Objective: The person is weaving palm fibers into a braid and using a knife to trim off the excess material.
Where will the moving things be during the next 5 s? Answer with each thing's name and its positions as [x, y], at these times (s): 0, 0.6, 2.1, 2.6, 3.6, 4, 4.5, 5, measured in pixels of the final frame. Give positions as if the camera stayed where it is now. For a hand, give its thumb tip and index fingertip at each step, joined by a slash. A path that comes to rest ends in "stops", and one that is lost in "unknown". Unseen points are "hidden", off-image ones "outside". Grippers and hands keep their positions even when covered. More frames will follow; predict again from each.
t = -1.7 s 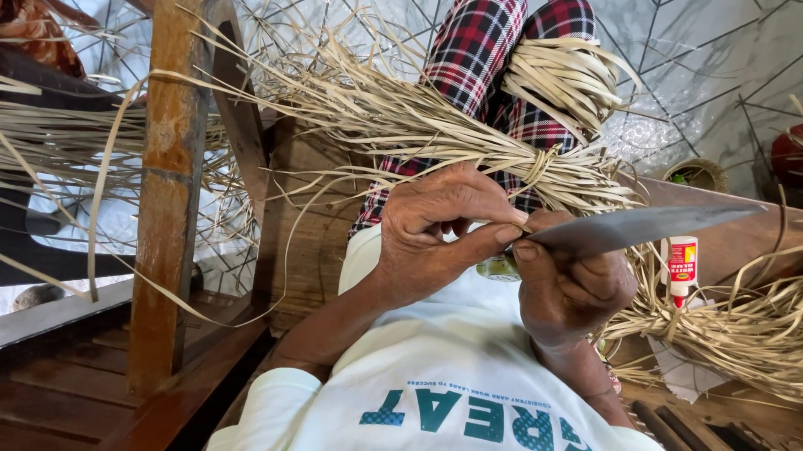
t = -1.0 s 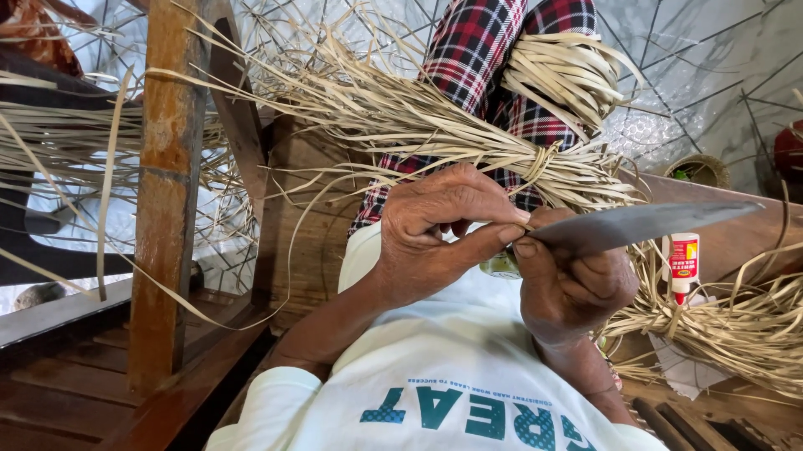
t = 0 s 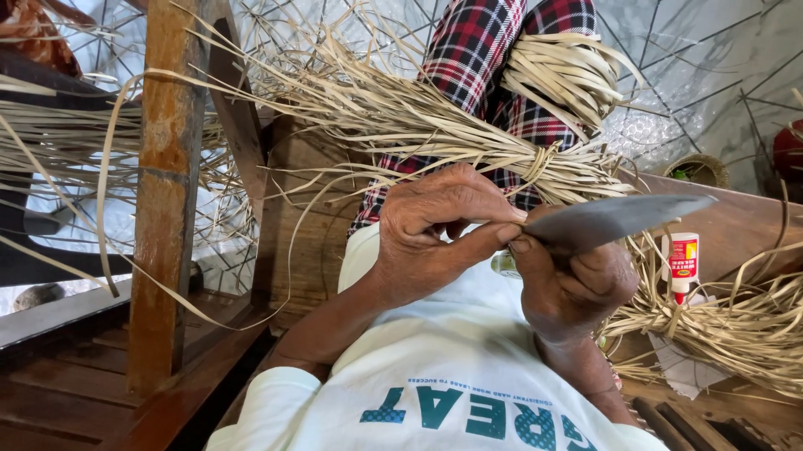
right hand: [517, 234]/[532, 227] [522, 240]/[543, 242] [523, 243]/[545, 233] [521, 245]/[544, 250] [526, 242]/[546, 248] [524, 246]/[552, 262] [521, 240]/[541, 230] [519, 243]/[544, 250]

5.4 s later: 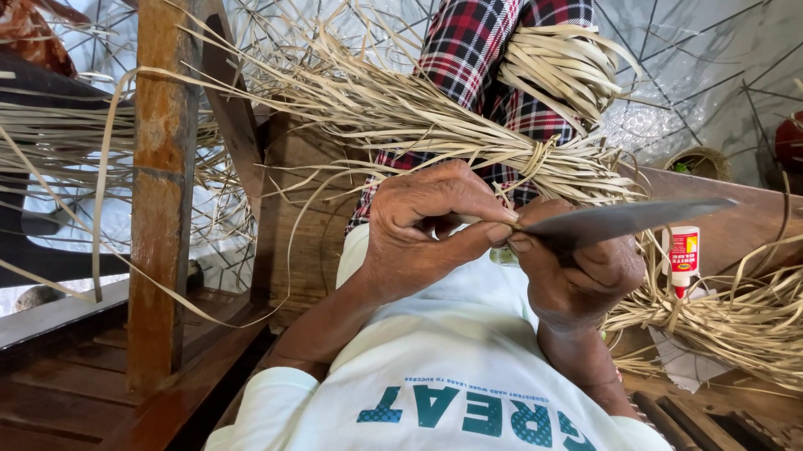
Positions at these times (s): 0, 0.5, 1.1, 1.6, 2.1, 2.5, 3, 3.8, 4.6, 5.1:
knife with green handle: [587, 225] [583, 226] [570, 225] [558, 199] [581, 175] [554, 194] [570, 181] [571, 218] [562, 219] [556, 222]
thin palm fiber strip: [516, 227] [514, 226] [513, 223] [513, 211] [513, 206] [520, 229] [506, 211] [502, 223] stops
left hand: [505, 234]/[506, 224] [505, 232]/[506, 222] [503, 229]/[507, 216] [506, 221]/[509, 209] [503, 218]/[504, 209] [515, 222]/[519, 239] [496, 223]/[498, 215] [495, 231]/[495, 215] [493, 237]/[489, 219] [491, 236]/[488, 222]
right hand: [513, 235]/[530, 231] [511, 234]/[534, 242] [512, 236]/[533, 246] [515, 228]/[555, 203] [525, 221]/[571, 217] [528, 237]/[530, 219] [539, 218]/[540, 200] [518, 232]/[526, 217] [511, 231]/[519, 216] [511, 230]/[519, 214]

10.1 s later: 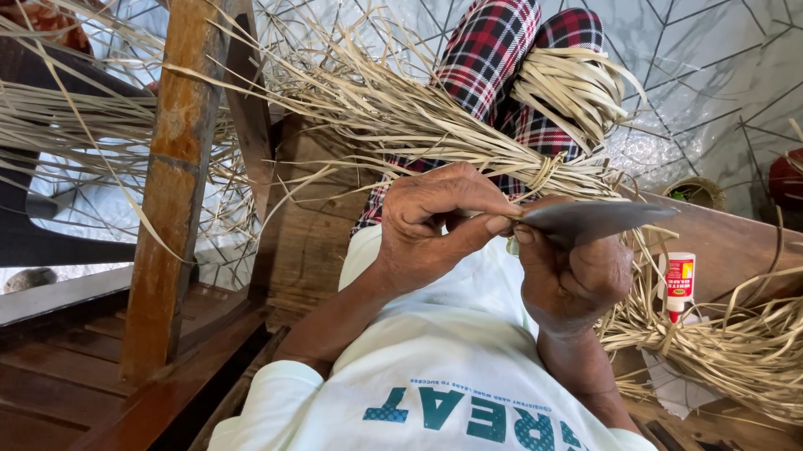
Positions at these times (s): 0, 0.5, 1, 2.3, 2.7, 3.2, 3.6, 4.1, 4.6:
knife with green handle: [575, 220] [580, 220] [575, 222] [576, 219] [570, 213] [588, 214] [568, 201] [563, 200] [557, 203]
left hand: [508, 229]/[512, 214] [512, 217]/[521, 208] [513, 222]/[522, 213] [513, 220]/[522, 211] [513, 214]/[524, 209] stops

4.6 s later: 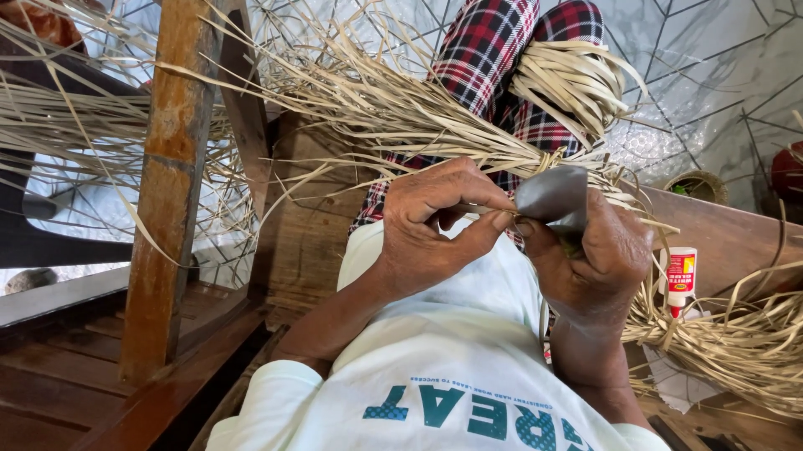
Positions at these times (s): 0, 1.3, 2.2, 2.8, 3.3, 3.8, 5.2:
knife with green handle: [555, 199] [558, 200] [556, 189] [576, 192] [570, 207] [580, 212] [581, 221]
right hand: [521, 209]/[539, 210] [510, 220]/[545, 194] [525, 203]/[548, 199] [523, 207]/[548, 200] [515, 212]/[552, 208] [516, 210]/[550, 208] [520, 214]/[554, 214]

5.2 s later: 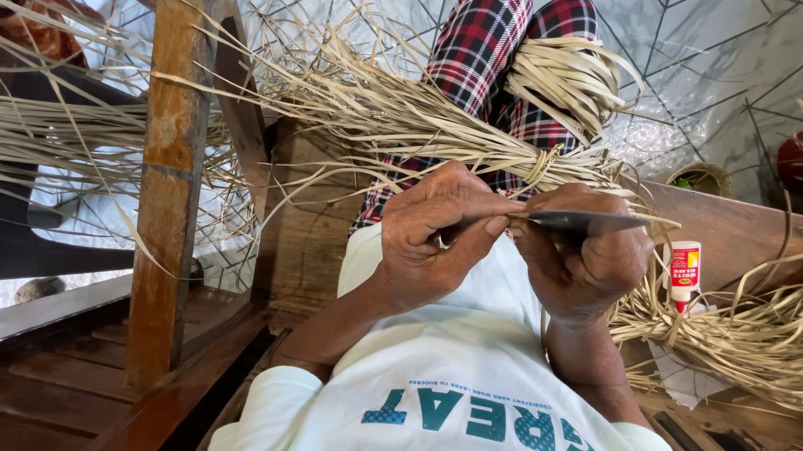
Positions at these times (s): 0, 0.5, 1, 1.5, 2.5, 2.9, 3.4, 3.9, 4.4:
knife with green handle: [573, 222] [569, 218] [573, 220] [567, 218] [559, 207] [552, 207] [545, 197] [558, 212] [556, 214]
thin palm fiber strip: [516, 215] [515, 213] [514, 214] [514, 213] [513, 205] stops
left hand: [507, 227]/[517, 207] [508, 224]/[518, 208] [505, 224]/[514, 208] [507, 223]/[517, 203] [505, 216]/[515, 199] [504, 214]/[513, 198] [498, 211]/[509, 198] [503, 217]/[511, 197] [502, 218]/[510, 201]
right hand: [513, 216]/[546, 215] [512, 212]/[540, 212] [518, 210]/[548, 214] [515, 211]/[540, 213] [509, 205]/[536, 200] [507, 198]/[536, 196] [499, 199]/[528, 195] [505, 204]/[542, 200] [505, 204]/[539, 203]

